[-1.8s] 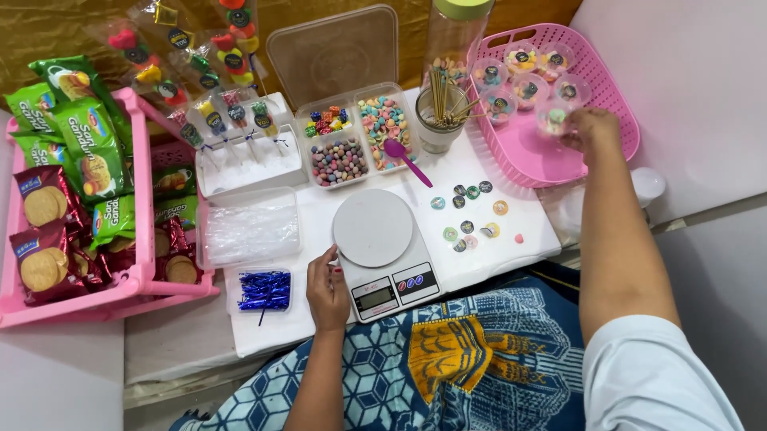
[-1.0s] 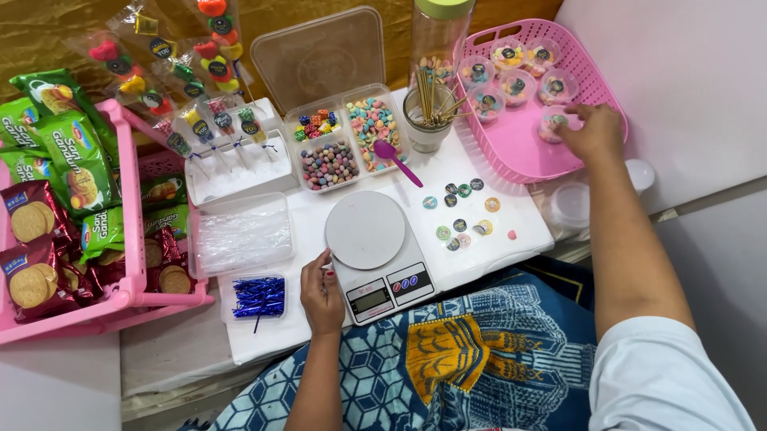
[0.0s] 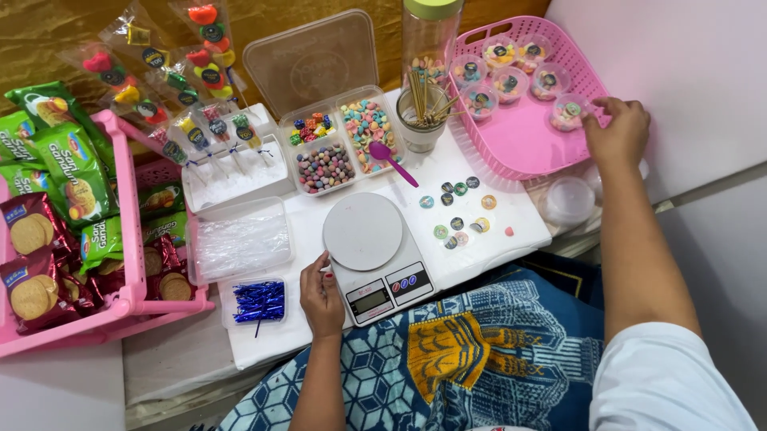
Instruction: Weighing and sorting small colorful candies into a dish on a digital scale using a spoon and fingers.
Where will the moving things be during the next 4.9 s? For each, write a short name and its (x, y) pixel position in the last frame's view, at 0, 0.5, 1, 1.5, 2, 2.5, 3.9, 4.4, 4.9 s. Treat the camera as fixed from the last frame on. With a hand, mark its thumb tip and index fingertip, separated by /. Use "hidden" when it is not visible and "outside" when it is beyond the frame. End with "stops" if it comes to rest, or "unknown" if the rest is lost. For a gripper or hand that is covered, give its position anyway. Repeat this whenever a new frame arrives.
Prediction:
small clear plastic cup: (568, 201) (568, 201) (564, 202) (591, 179) (362, 225) stops
clear plastic cup lid: hidden hidden hidden (590, 178) (348, 263) (338, 287) (331, 284) (330, 285) (327, 290)
purple plastic spoon: (392, 163) (392, 163) (392, 163) (392, 163) (392, 163) (392, 163) (365, 136) (390, 166) (392, 157)
left hand: (327, 270)/(328, 253) (322, 277)/(324, 257) (322, 280)/(325, 261) (324, 278)/(325, 261) (343, 318)/(325, 260) (350, 289)/(327, 260) (358, 284)/(322, 261) (356, 287)/(329, 269) (349, 294)/(326, 270)
right hand: (588, 118)/(595, 105) (565, 212)/(574, 188) (553, 216)/(566, 188) (560, 196)/(611, 151) (348, 269)/(364, 256) (360, 287)/(339, 274) (365, 158)/(360, 150) (396, 177)/(389, 170) (405, 163)/(398, 159)

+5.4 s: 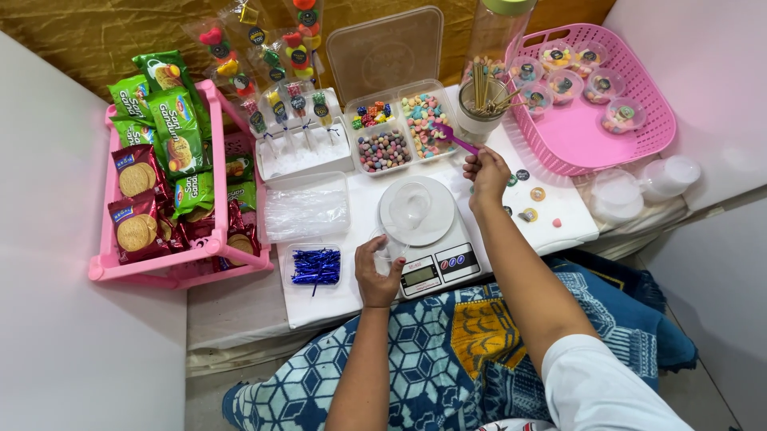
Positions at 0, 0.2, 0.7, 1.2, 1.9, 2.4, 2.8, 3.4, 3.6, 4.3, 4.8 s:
purple plastic spoon: (457, 140) (462, 145) (450, 191) (438, 213) (439, 213) (440, 219) (439, 215) (439, 216) (438, 218) (453, 141) (456, 147)
right hand: (483, 152)/(477, 144) (490, 156)/(480, 149) (484, 190)/(475, 186) (453, 214)/(447, 208) (447, 215)/(440, 214) (444, 220)/(440, 220) (450, 214)/(443, 214) (447, 217)/(441, 218) (446, 218)/(441, 217) (463, 140)/(457, 137) (478, 151)/(476, 148)

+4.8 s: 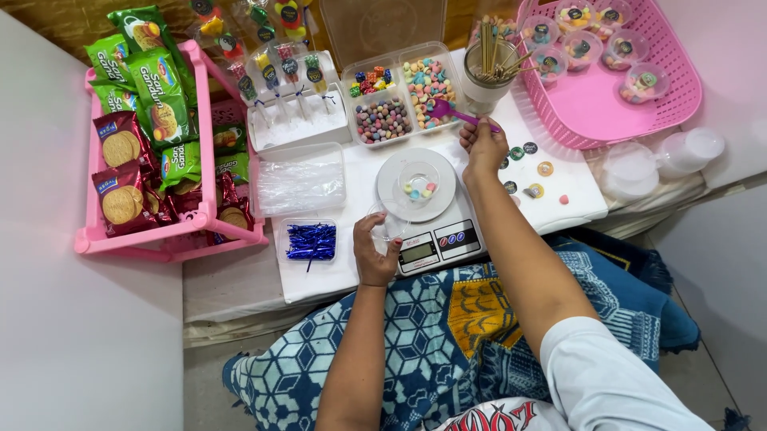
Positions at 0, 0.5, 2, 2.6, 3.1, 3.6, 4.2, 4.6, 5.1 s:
purple plastic spoon: (461, 116) (464, 115) (441, 182) (467, 124) (451, 107) (464, 107) (467, 116) (458, 117) (469, 118)
right hand: (485, 121)/(483, 117) (491, 126)/(485, 118) (452, 187)/(446, 186) (480, 126)/(474, 123) (460, 101)/(455, 102) (478, 102)/(473, 102) (497, 123)/(492, 118) (481, 116)/(474, 114) (495, 123)/(490, 119)

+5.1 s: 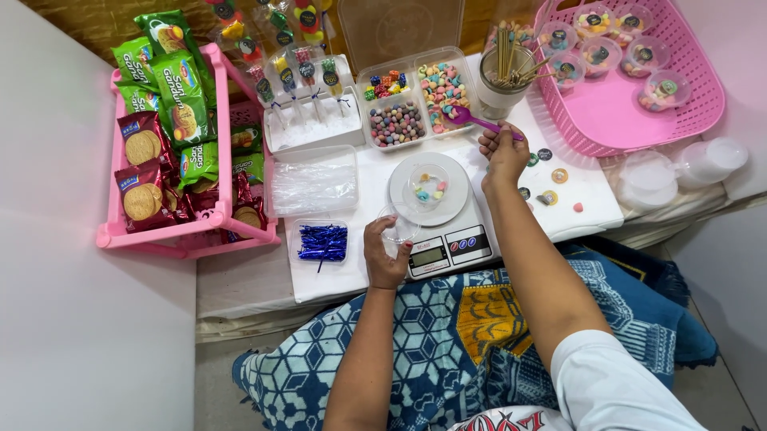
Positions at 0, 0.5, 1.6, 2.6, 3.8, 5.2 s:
purple plastic spoon: (482, 122) (481, 145) (445, 199) (443, 199) (451, 192) (451, 189)
right hand: (508, 128)/(504, 124) (520, 145)/(512, 141) (459, 195)/(454, 195) (445, 204)/(442, 202) (455, 198)/(452, 193) (460, 189)/(454, 190)

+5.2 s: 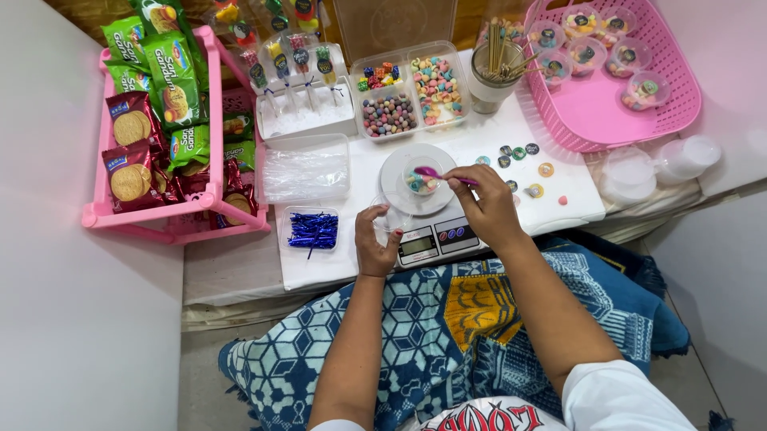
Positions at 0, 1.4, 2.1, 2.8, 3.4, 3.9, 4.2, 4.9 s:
purple plastic spoon: (441, 176) (476, 128) (456, 108) (469, 123) (445, 178) stops
right hand: (449, 176)/(444, 177) (491, 129)/(484, 128) (476, 108)/(473, 106) (501, 125)/(494, 123) (454, 177)/(450, 177) stops

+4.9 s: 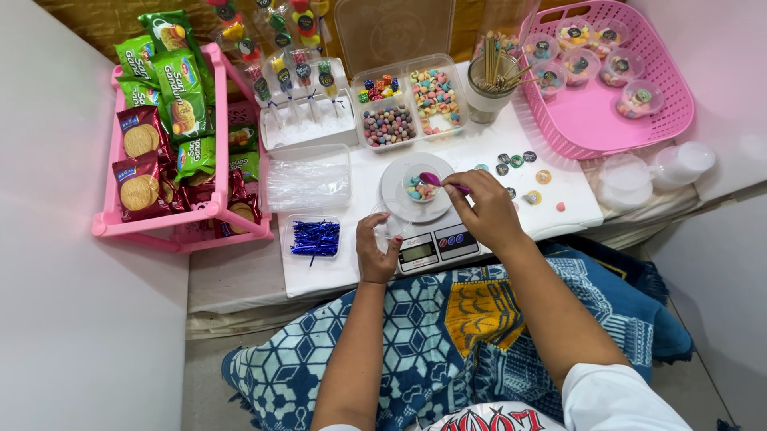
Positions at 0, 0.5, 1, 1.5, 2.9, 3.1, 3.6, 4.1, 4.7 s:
purple plastic spoon: (442, 183) (439, 191) (445, 180) (472, 135) (468, 134) (458, 160) (443, 180) stops
right hand: (446, 185)/(443, 183) (444, 192)/(442, 191) (451, 184)/(449, 184) (480, 136)/(474, 133) (500, 131)/(491, 128) (484, 151)/(476, 153) (451, 180)/(447, 181) (447, 187)/(444, 186) (435, 184)/(431, 184)

